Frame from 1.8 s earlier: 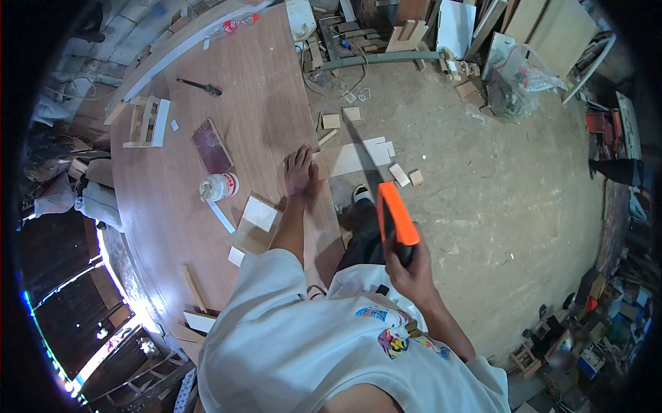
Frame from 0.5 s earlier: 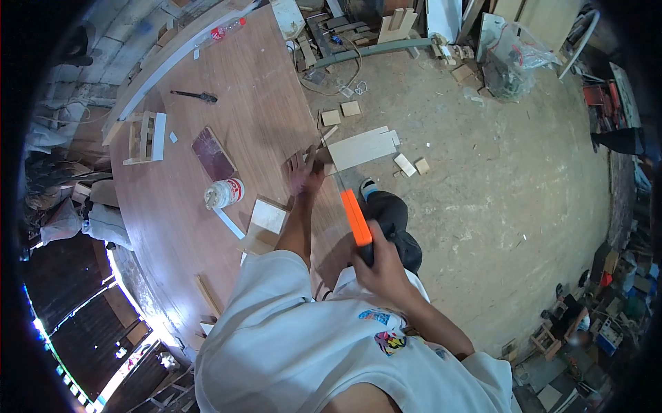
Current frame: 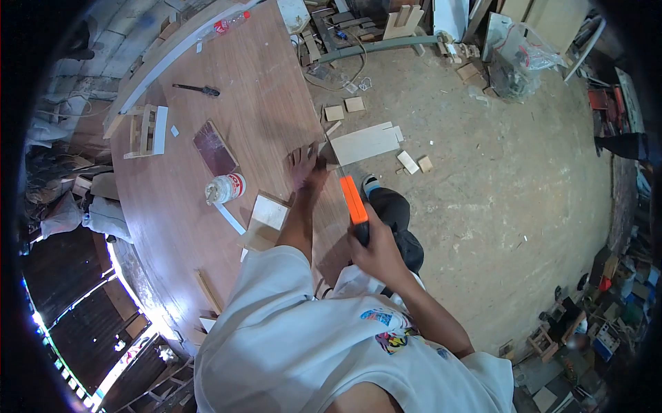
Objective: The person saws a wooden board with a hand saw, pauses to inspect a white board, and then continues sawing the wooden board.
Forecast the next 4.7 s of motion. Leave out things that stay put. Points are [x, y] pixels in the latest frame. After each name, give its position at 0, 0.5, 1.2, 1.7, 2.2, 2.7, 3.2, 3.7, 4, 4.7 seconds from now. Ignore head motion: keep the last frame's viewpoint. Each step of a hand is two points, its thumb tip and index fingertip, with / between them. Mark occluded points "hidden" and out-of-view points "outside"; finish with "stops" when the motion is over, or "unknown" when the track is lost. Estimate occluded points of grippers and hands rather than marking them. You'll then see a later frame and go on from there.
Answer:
hand saw with orange and black handle: [346, 183] [344, 172] [346, 179] [341, 169] [344, 170] [347, 185] [349, 187] [347, 171] [349, 190] [343, 169]
right hand: [355, 236]/[355, 223] [351, 222]/[349, 207] [352, 229]/[352, 218] [347, 215]/[348, 195] [350, 217]/[349, 205] [353, 234]/[352, 218] [354, 235]/[354, 220] [350, 215]/[351, 198] [352, 236]/[353, 223] [345, 210]/[348, 197]

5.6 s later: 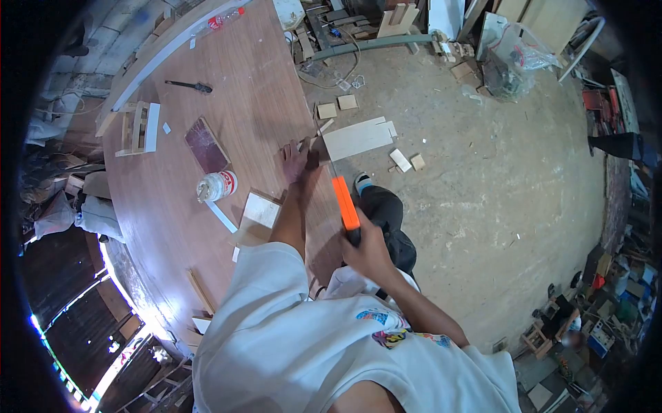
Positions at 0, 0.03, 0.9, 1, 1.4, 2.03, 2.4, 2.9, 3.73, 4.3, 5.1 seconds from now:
hand saw with orange and black handle: [339, 183] [343, 189] [346, 194] [339, 169] [343, 182] [332, 158] [325, 198] [350, 156] [342, 175] [342, 174] [343, 167]
pale wooden board: [352, 139] [352, 141] [352, 141] [352, 141] [352, 141] [353, 141] [347, 128] [357, 136] [352, 137] [351, 137] [357, 154]
right hand: [343, 231]/[343, 219] [345, 232]/[345, 220] [349, 235]/[351, 227] [344, 214]/[345, 206] [346, 229]/[349, 220] [332, 204]/[336, 192] [324, 255]/[325, 238] [348, 188]/[352, 177] [341, 233]/[345, 210] [345, 222]/[346, 205] [342, 213]/[345, 200]

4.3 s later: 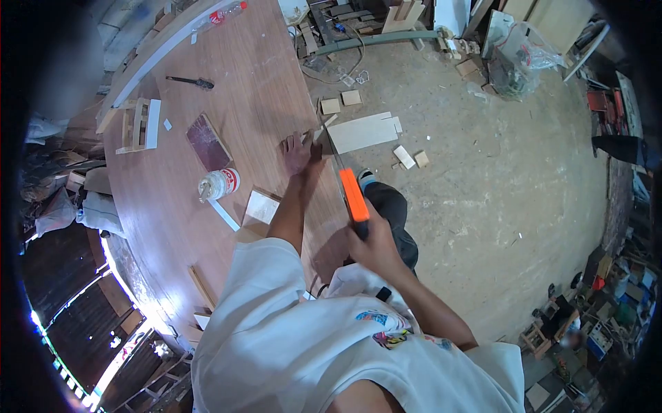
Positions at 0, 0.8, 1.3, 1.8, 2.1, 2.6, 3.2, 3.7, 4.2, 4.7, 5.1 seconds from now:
hand saw with orange and black handle: [348, 176] [348, 167] [339, 127] [352, 173] [339, 159] [344, 144] [336, 163] [353, 189] [346, 166] [342, 141] [339, 154]
pale wooden board: [356, 134] [362, 152] [381, 141] [360, 141] [359, 138] [375, 144] [359, 139] [359, 140] [363, 149] [376, 141] [361, 136]
left hand: [310, 144]/[310, 130] [313, 148]/[318, 135] [321, 147]/[318, 134] [320, 150]/[316, 133] [311, 146]/[312, 132] [323, 154]/[320, 136] [321, 148]/[315, 132] [311, 145]/[313, 134] [315, 150]/[317, 136] [323, 152]/[318, 137] [319, 148]/[312, 133]
right hand: [350, 224]/[351, 207] [346, 215]/[350, 201] [334, 142]/[337, 140] [353, 223]/[356, 209] [342, 197]/[342, 190] [342, 159]/[347, 159] [332, 205]/[336, 197] [357, 245]/[356, 233] [342, 211]/[345, 203] [341, 154]/[344, 150] [337, 191]/[339, 182]

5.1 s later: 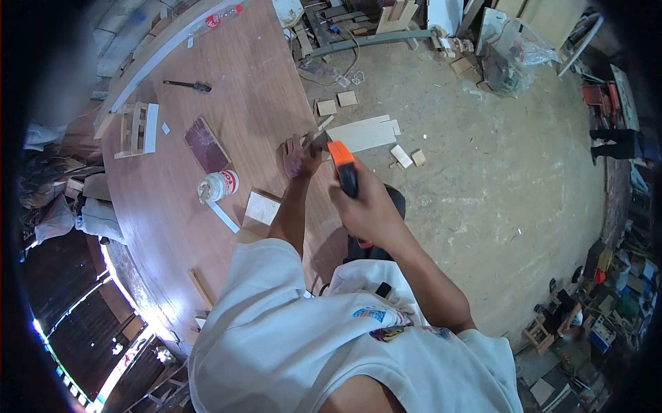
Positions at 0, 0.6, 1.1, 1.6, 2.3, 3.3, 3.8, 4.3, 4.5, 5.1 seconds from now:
hand saw with orange and black handle: [337, 150] [343, 170] [344, 168] [341, 166] [344, 162] [335, 152] [333, 151] [338, 157] [347, 172] [335, 122]
pale wooden board: [358, 135] [355, 135] [356, 139] [354, 135] [354, 133] [354, 132] [352, 131] [350, 128] [360, 152] [383, 135]
left hand: [316, 148]/[310, 133] [318, 149]/[311, 131] [312, 148]/[312, 133] [311, 144]/[310, 130] [309, 147]/[305, 129] [309, 143]/[310, 130] [305, 142]/[308, 130] [302, 142]/[304, 129] [316, 152]/[317, 139] [319, 147]/[314, 134]
right hand: [336, 186]/[338, 178] [348, 222]/[349, 213] [348, 215]/[349, 202] [346, 214]/[348, 206] [348, 206]/[349, 199] [339, 191]/[341, 187] [338, 190]/[339, 183] [344, 199]/[344, 189] [344, 215]/[347, 206] [329, 138]/[333, 137]

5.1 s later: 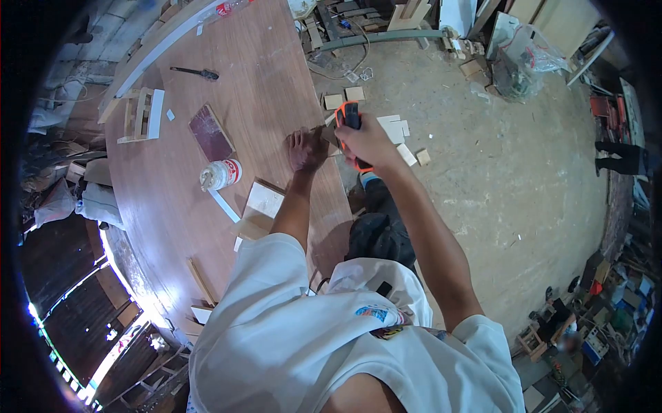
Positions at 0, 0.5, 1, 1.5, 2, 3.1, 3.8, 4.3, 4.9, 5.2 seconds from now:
hand saw with orange and black handle: [344, 116] [350, 161] [349, 150] [354, 160] [353, 178] [357, 176] [348, 147] [344, 167] [347, 158] [355, 179]
pale wooden board: [390, 132] [362, 130] [365, 137] [363, 130] [361, 130] [361, 129] [363, 133] [357, 123] [360, 128] [360, 129]
left hand: [325, 140]/[321, 127] [315, 141]/[316, 128] [318, 143]/[322, 129] [325, 142]/[319, 125] [315, 141]/[318, 129] [314, 137]/[317, 125] [324, 142]/[319, 126] [309, 134]/[313, 120] stops
right hand: [337, 131]/[341, 130] [352, 211]/[355, 201] [348, 186]/[351, 183] [357, 210]/[357, 202] [355, 234]/[355, 221] [358, 225]/[361, 215] [347, 194]/[350, 179] [346, 215]/[344, 204] [350, 209]/[353, 201] [357, 227]/[358, 218]

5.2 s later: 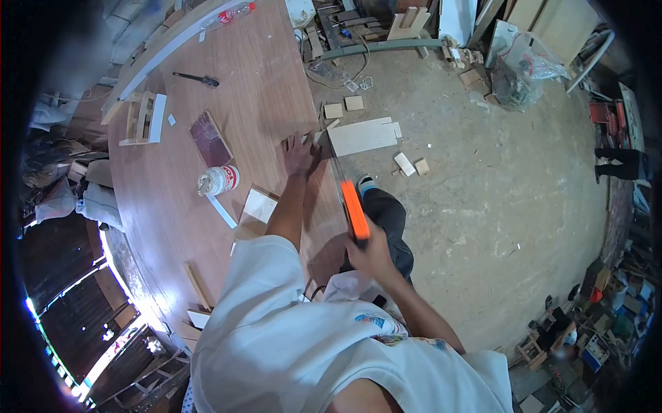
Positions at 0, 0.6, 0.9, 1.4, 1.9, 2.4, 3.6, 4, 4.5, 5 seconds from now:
hand saw with orange and black handle: [348, 187] [342, 144] [335, 128] [350, 202] [357, 209] [342, 165] [333, 129] [334, 142] [349, 141] [332, 129]
pale wooden board: [356, 137] [371, 143] [382, 141] [356, 138] [357, 140] [358, 145] [376, 128] [363, 137] [383, 128] [370, 138]
right hand: [349, 235]/[351, 225] [339, 163]/[344, 158] [330, 140]/[334, 138] [351, 259]/[352, 244] [357, 263]/[359, 255] [338, 208]/[342, 201] [328, 150]/[332, 149] [331, 161]/[334, 158] [347, 170]/[354, 165] [326, 135]/[331, 143]

